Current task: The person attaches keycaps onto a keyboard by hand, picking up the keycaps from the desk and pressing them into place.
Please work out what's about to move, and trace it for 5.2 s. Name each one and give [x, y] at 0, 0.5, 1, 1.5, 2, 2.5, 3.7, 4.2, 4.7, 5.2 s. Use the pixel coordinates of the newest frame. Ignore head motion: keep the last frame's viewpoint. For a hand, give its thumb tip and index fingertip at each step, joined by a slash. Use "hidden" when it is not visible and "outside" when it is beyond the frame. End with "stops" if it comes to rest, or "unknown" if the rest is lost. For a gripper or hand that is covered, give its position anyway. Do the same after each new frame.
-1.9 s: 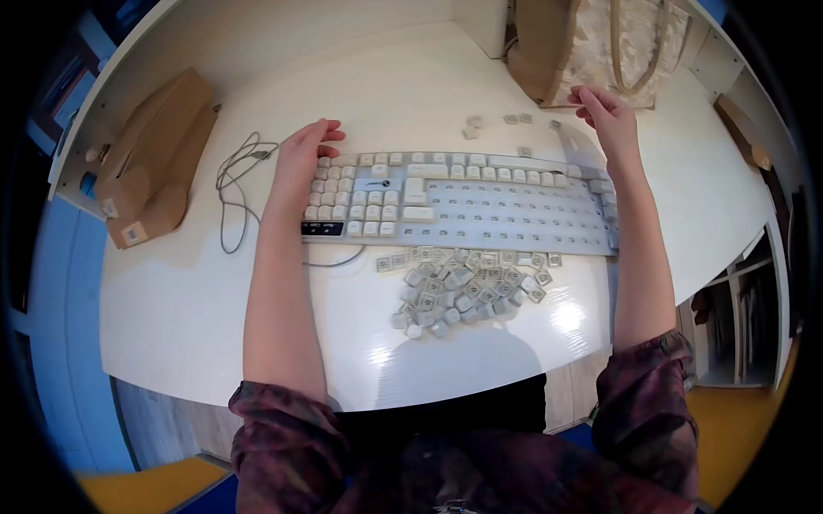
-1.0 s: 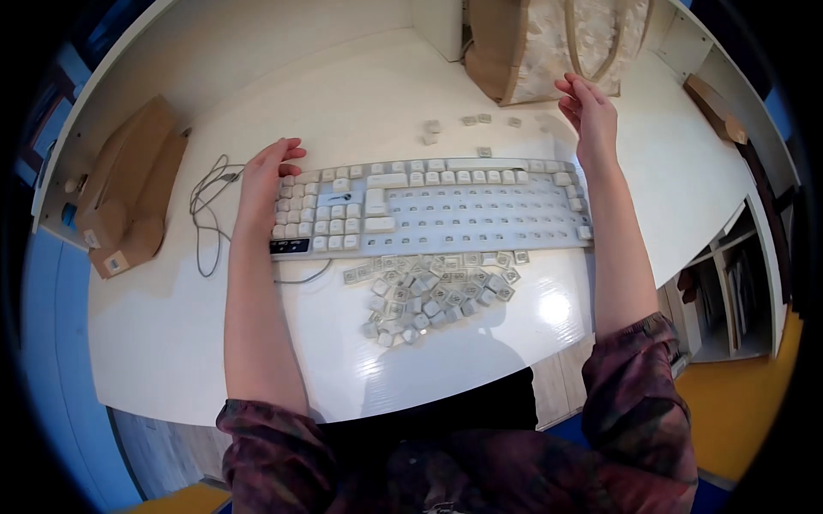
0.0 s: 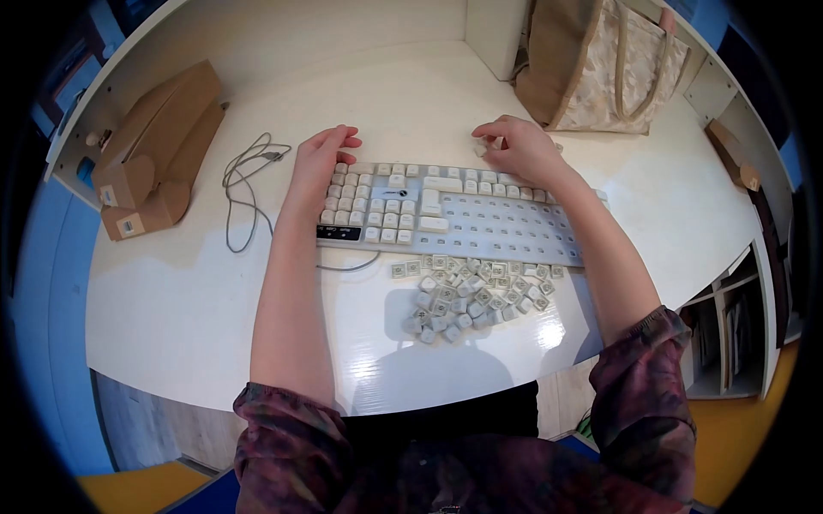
white keycap: [482, 138] [482, 138] [482, 138] [482, 138] [484, 136] [442, 144] [418, 143] stops
white keycap: [480, 149] [489, 148] [475, 160] [516, 155] hidden hidden hidden hidden hidden [516, 153]
white keycap: hidden hidden hidden hidden hidden hidden [469, 175] [472, 176] [481, 173] [448, 288]
right hand: [490, 153]/[479, 138] [489, 157]/[485, 141] [479, 170]/[471, 159] [527, 153]/[528, 144] [489, 140]/[485, 130] [453, 155]/[449, 140] [475, 178]/[471, 172] [475, 179]/[471, 176] [483, 178]/[478, 168] [460, 290]/[455, 283]

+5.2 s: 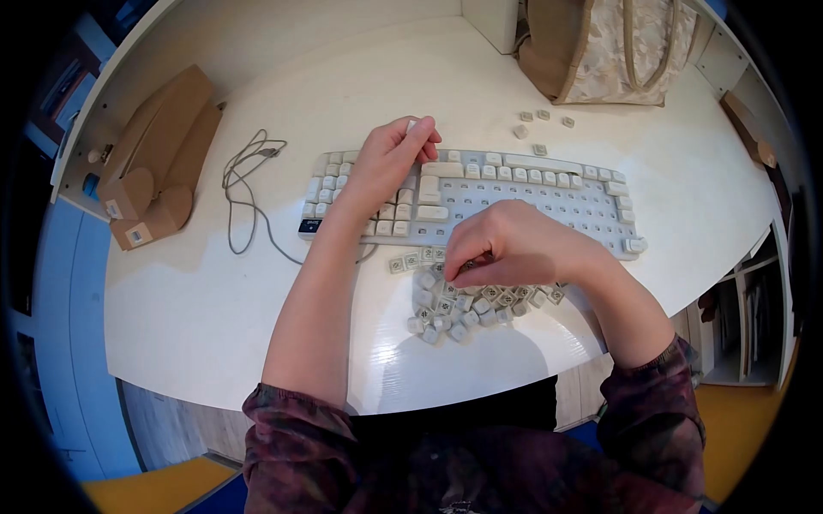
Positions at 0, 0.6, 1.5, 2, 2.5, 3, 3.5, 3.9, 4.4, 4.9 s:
white keycap: [411, 125] [486, 136] [468, 155] [470, 154] [463, 148] [476, 155] [476, 157] [474, 156] [468, 153] [473, 158]
left hand: [431, 119]/[437, 147] [476, 115]/[472, 164] [456, 145]/[448, 143] [467, 155]/[452, 157] [467, 157]/[456, 144] [464, 161]/[456, 151] [464, 160]/[456, 150] [465, 160]/[458, 151] stops
right hand: [463, 286]/[458, 278] [486, 151]/[487, 128] [478, 161]/[478, 152] [476, 158]/[475, 152] [477, 152]/[477, 151] [478, 150]/[479, 151] [479, 152]/[479, 153] [479, 152]/[480, 153] [475, 157]/[477, 155] [476, 160]/[478, 155]

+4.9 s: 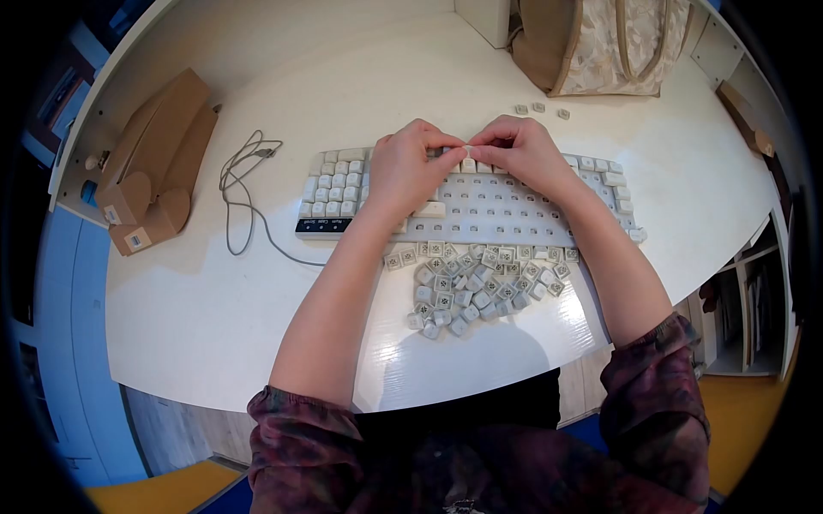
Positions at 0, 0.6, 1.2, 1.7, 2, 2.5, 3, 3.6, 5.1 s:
white keyboard: [463, 195] [463, 195] [463, 195] [463, 195] [463, 195] [462, 196] [475, 185] [458, 176] [446, 178]
white keycap: [467, 150] [466, 150] [417, 143] stops
left hand: [463, 154]/[456, 150] [460, 155]/[451, 147] [445, 138]/[442, 127] [432, 126]/[436, 122] [355, 89]/[374, 86] [406, 158]/[391, 144] [397, 155]/[385, 143] [380, 147]/[376, 137] [560, 391]/[554, 389]
right hand: [472, 154]/[474, 149] [468, 155]/[474, 150] [478, 133]/[474, 138] [535, 91]/[519, 94] [565, 81]/[549, 84] [564, 84]/[547, 86] [639, 87]/[623, 82] [566, 117]/[568, 114] [527, 141]/[524, 126]

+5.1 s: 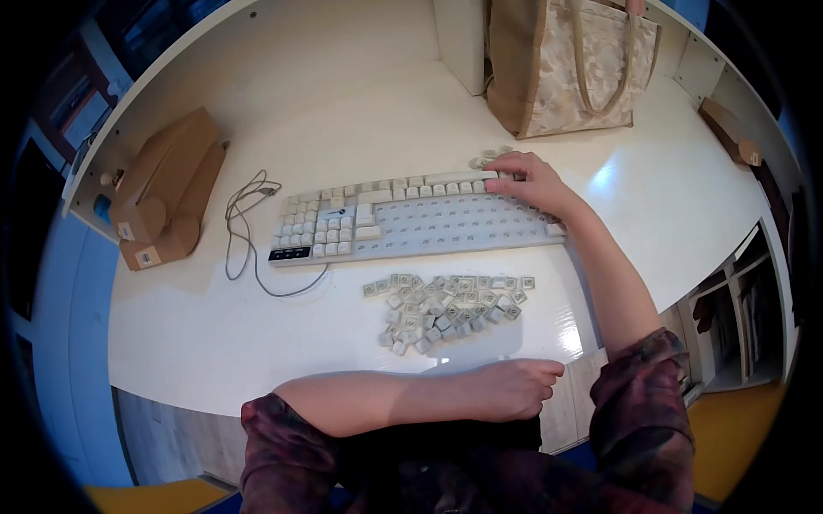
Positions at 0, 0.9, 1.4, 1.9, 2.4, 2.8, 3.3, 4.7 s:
white keyboard: [418, 218] [410, 222] [402, 226] [401, 228] stops
white keycap: [491, 184] [481, 189] [477, 188] [493, 161] hidden hidden hidden hidden
left hand: [523, 408]/[517, 407] [366, 204]/[350, 181] [358, 220]/[340, 194] stops
right hand: [488, 183]/[489, 169] [479, 195]/[478, 177] [476, 191]/[473, 178] [497, 161]/[498, 163] [493, 166]/[497, 155] [464, 199]/[462, 178] [464, 198]/[461, 180] [485, 184]/[480, 178]

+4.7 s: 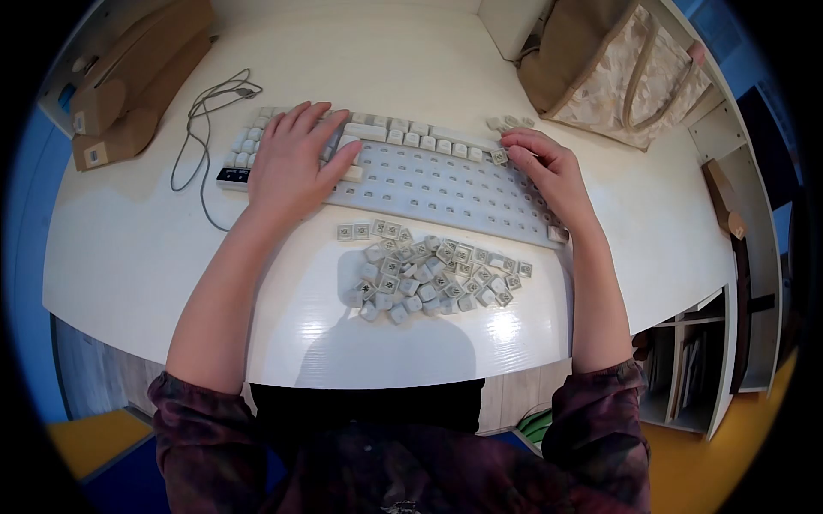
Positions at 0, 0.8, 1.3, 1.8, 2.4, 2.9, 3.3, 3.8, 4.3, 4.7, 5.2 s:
white keycap: [475, 154] [475, 154] [473, 152] [474, 150] [494, 131] hidden hidden hidden hidden hidden hidden
white keycap: [459, 150] [459, 150] [459, 150] [459, 150] [459, 150] [459, 150] [468, 153] [470, 146] [533, 141] hidden hidden
right hand: [511, 151]/[504, 143] [494, 148]/[498, 127] [468, 155]/[471, 137] [467, 157]/[470, 138] [492, 130]/[490, 131] [505, 139]/[513, 124] [460, 160]/[463, 137] [475, 142]/[473, 135] [534, 138]/[539, 143] [511, 136]/[512, 126] [449, 160]/[462, 135]

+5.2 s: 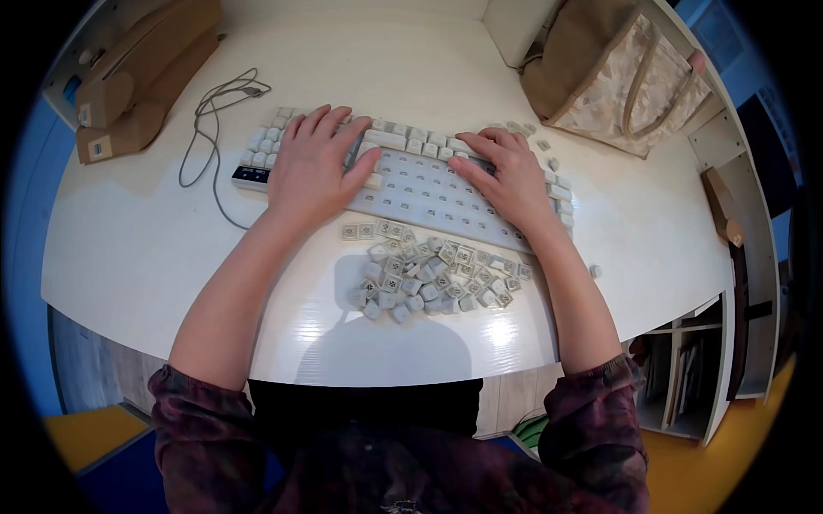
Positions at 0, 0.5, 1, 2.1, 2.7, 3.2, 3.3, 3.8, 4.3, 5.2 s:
white keyboard: [411, 179] [414, 179] [412, 180] [431, 189] [429, 189] [434, 190] stops
white keycap: [459, 155] [461, 151] [492, 129] hidden hidden hidden hidden hidden hidden hidden
white keycap: [445, 154] [445, 154] [445, 154] [453, 155] [506, 134] hidden hidden hidden hidden hidden
white keycap: [430, 150] [430, 150] [430, 150] [430, 150] [430, 150] [443, 154] [444, 154] [445, 154] [449, 148] hidden
left hand: [370, 153]/[362, 119] [371, 152]/[363, 119] [370, 154]/[362, 119] [393, 167]/[381, 133] [404, 210]/[393, 137] [420, 213]/[399, 138] stops
right hand: [454, 163]/[467, 140] [456, 156]/[465, 147] [494, 132]/[501, 135] [458, 165]/[463, 147] [518, 131]/[526, 142] [452, 164]/[462, 140] [451, 163]/[459, 141] [457, 161]/[460, 142] [467, 148]/[464, 142] [441, 164]/[450, 141]

